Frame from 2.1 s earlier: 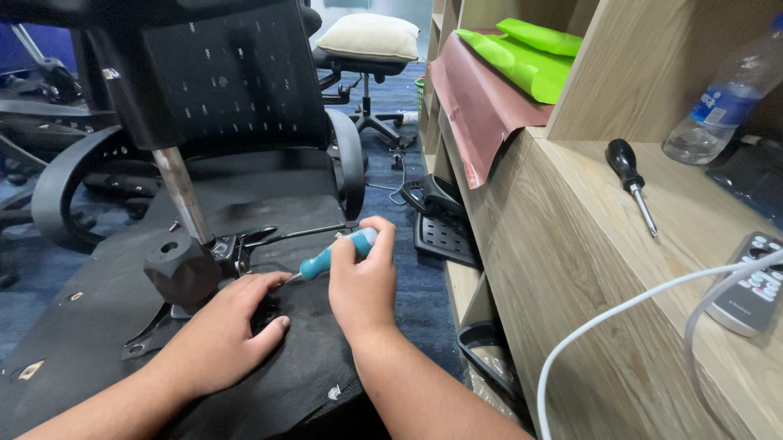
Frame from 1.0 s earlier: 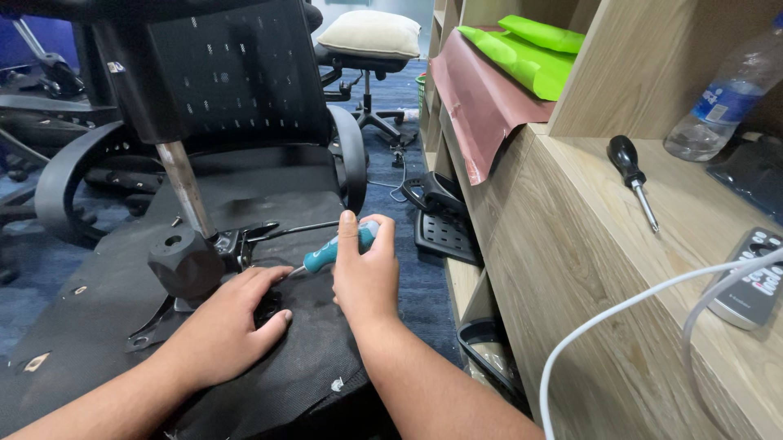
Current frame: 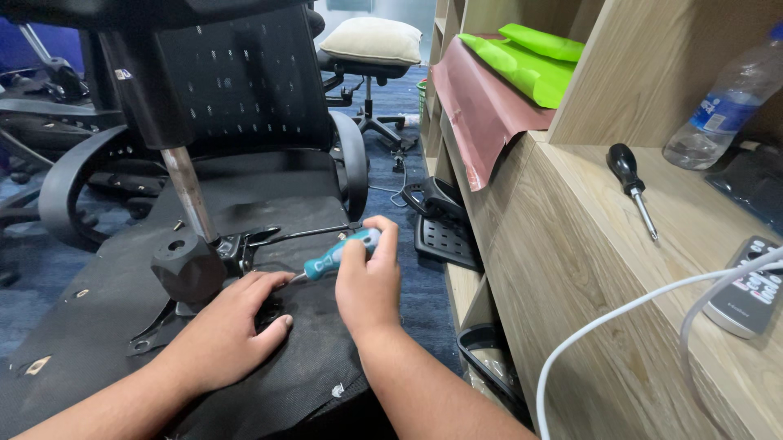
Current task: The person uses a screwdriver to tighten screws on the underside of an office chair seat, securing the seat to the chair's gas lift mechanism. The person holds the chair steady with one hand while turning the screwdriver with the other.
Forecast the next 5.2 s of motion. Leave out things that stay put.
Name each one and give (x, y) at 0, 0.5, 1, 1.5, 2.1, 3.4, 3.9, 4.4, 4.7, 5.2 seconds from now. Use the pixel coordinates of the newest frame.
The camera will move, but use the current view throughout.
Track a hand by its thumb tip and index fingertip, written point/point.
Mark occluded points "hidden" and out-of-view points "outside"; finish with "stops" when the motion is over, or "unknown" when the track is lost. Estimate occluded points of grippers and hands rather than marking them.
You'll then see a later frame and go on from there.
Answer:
teal and grey screwdriver: (330, 259) (329, 259) (329, 259) (331, 260) (331, 262) (331, 262) (332, 265) (334, 268) (329, 263) (325, 279)
left hand: (288, 323)/(293, 275) (288, 324)/(292, 273) (288, 324)/(294, 274) (288, 323)/(294, 275) (288, 323)/(293, 272) (288, 326)/(293, 275) (287, 326)/(294, 278) (290, 324)/(295, 276) (289, 323)/(291, 278) (280, 308)/(297, 283)
right hand: (355, 239)/(364, 223) (353, 242)/(359, 219) (355, 240)/(360, 222) (353, 231)/(360, 233) (346, 234)/(358, 241) (350, 235)/(360, 237) (355, 235)/(368, 228) (351, 244)/(362, 237) (337, 227)/(345, 238) (343, 290)/(340, 265)

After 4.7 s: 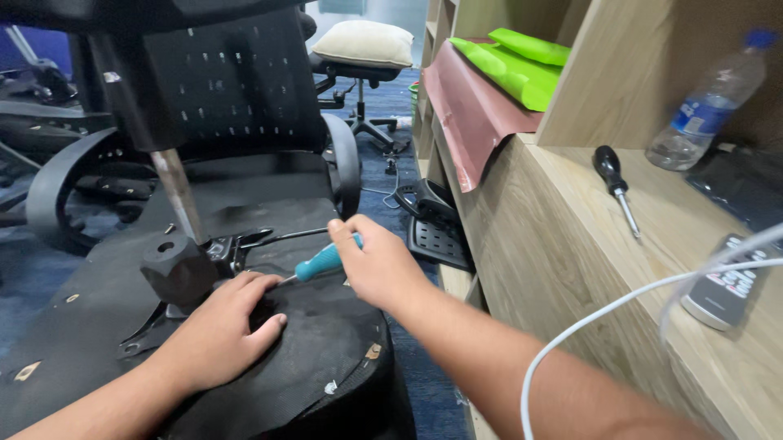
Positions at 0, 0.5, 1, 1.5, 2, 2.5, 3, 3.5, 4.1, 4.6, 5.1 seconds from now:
teal and grey screwdriver: (321, 262) (316, 277) (332, 272) (323, 255) (327, 263) (332, 266) stops
left hand: (281, 322)/(283, 278) (272, 307)/(289, 282) (277, 314)/(296, 284) (276, 308)/(287, 281) (280, 310)/(287, 279) (290, 316)/(292, 279) (297, 319)/(295, 280) (306, 294)/(296, 289) (308, 295)/(303, 282) stops
right hand: (328, 226)/(336, 237) (334, 288)/(331, 264) (356, 280)/(347, 248) (336, 229)/(339, 230) (344, 243)/(342, 240) (347, 251)/(342, 247) (346, 239)/(344, 255) (348, 237)/(341, 260) (349, 247)/(342, 254) (353, 250)/(342, 261) (350, 271)/(347, 245)

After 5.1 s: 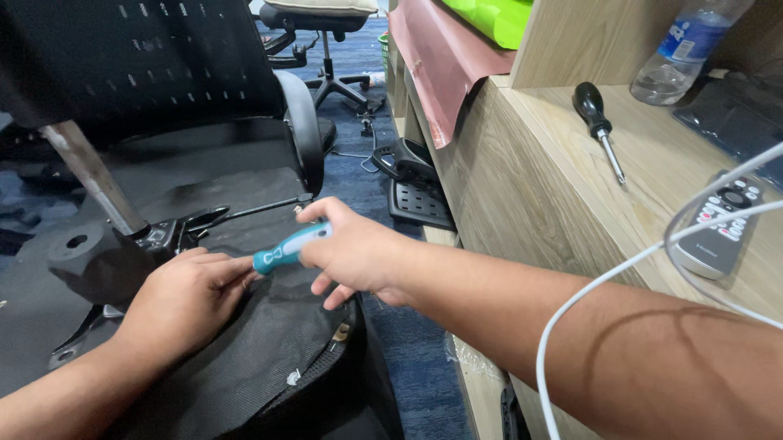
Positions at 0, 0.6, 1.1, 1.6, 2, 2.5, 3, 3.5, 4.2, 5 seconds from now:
right hand: (302, 251)/(300, 221) (313, 224)/(315, 236) (302, 229)/(308, 248) (305, 250)/(312, 240) (306, 243)/(313, 244) (308, 257)/(295, 231) (305, 253)/(294, 216) (311, 234)/(321, 222) (322, 260)/(302, 237) (319, 234)/(320, 236)

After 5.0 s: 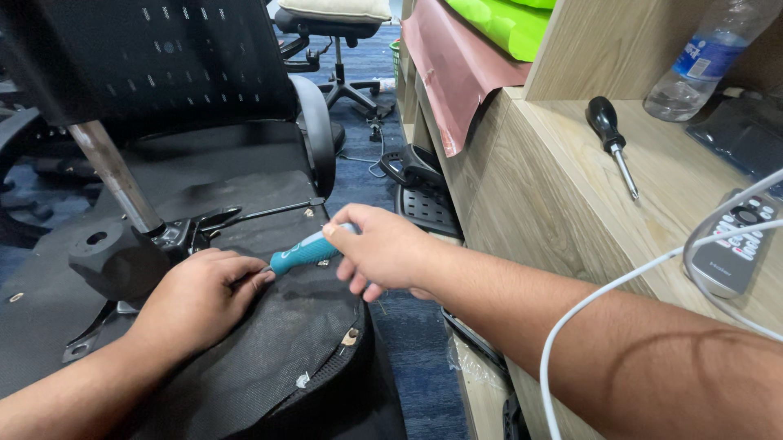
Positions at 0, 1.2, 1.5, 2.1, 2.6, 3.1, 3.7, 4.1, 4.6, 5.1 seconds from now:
right hand: (330, 237)/(330, 239) (327, 218)/(326, 223) (333, 235)/(323, 231) (333, 237)/(322, 240) (331, 246)/(318, 249) (323, 245)/(314, 247) (324, 224)/(314, 227) (326, 240)/(314, 235) (328, 234)/(319, 234) (327, 258)/(315, 256)

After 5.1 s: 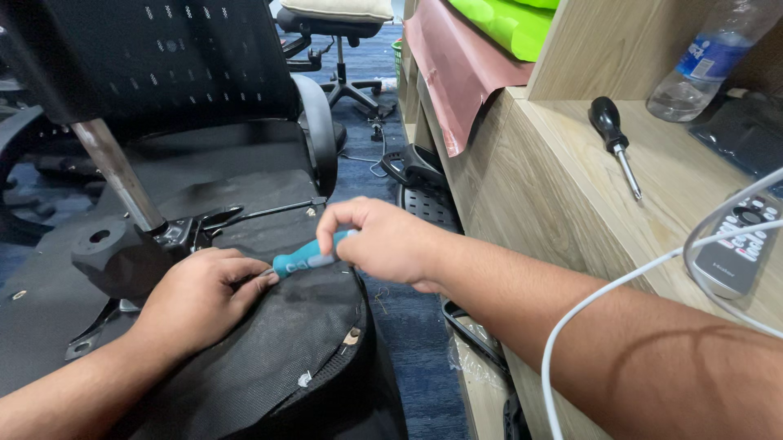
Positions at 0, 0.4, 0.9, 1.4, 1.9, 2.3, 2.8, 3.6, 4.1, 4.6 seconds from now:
right hand: (329, 257)/(317, 255) (328, 241)/(322, 244) (333, 250)/(324, 254) (331, 247)/(338, 260) (331, 249)/(324, 248) (330, 239)/(340, 263) (330, 233)/(340, 239) (336, 234)/(320, 223) (336, 228)/(322, 228) (336, 238)/(317, 231)

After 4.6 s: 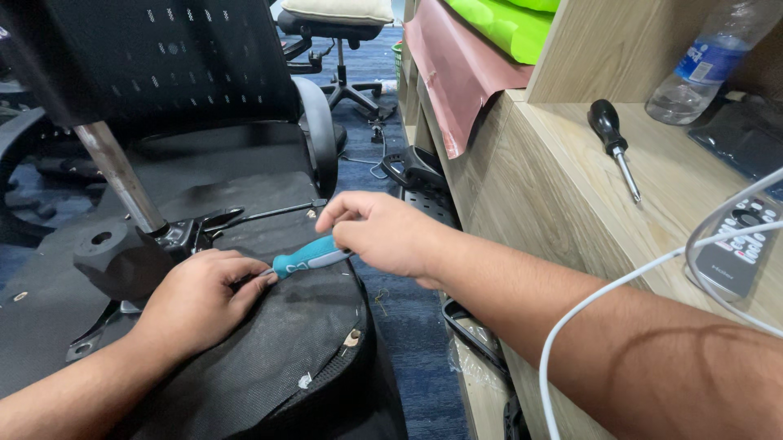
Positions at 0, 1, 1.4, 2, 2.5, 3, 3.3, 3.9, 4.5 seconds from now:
right hand: (336, 240)/(317, 233) (337, 233)/(337, 229) (324, 246)/(315, 230) (329, 238)/(333, 250) (341, 248)/(345, 255) (339, 245)/(343, 265) (326, 230)/(316, 237) (340, 247)/(344, 257) (327, 270)/(305, 265)

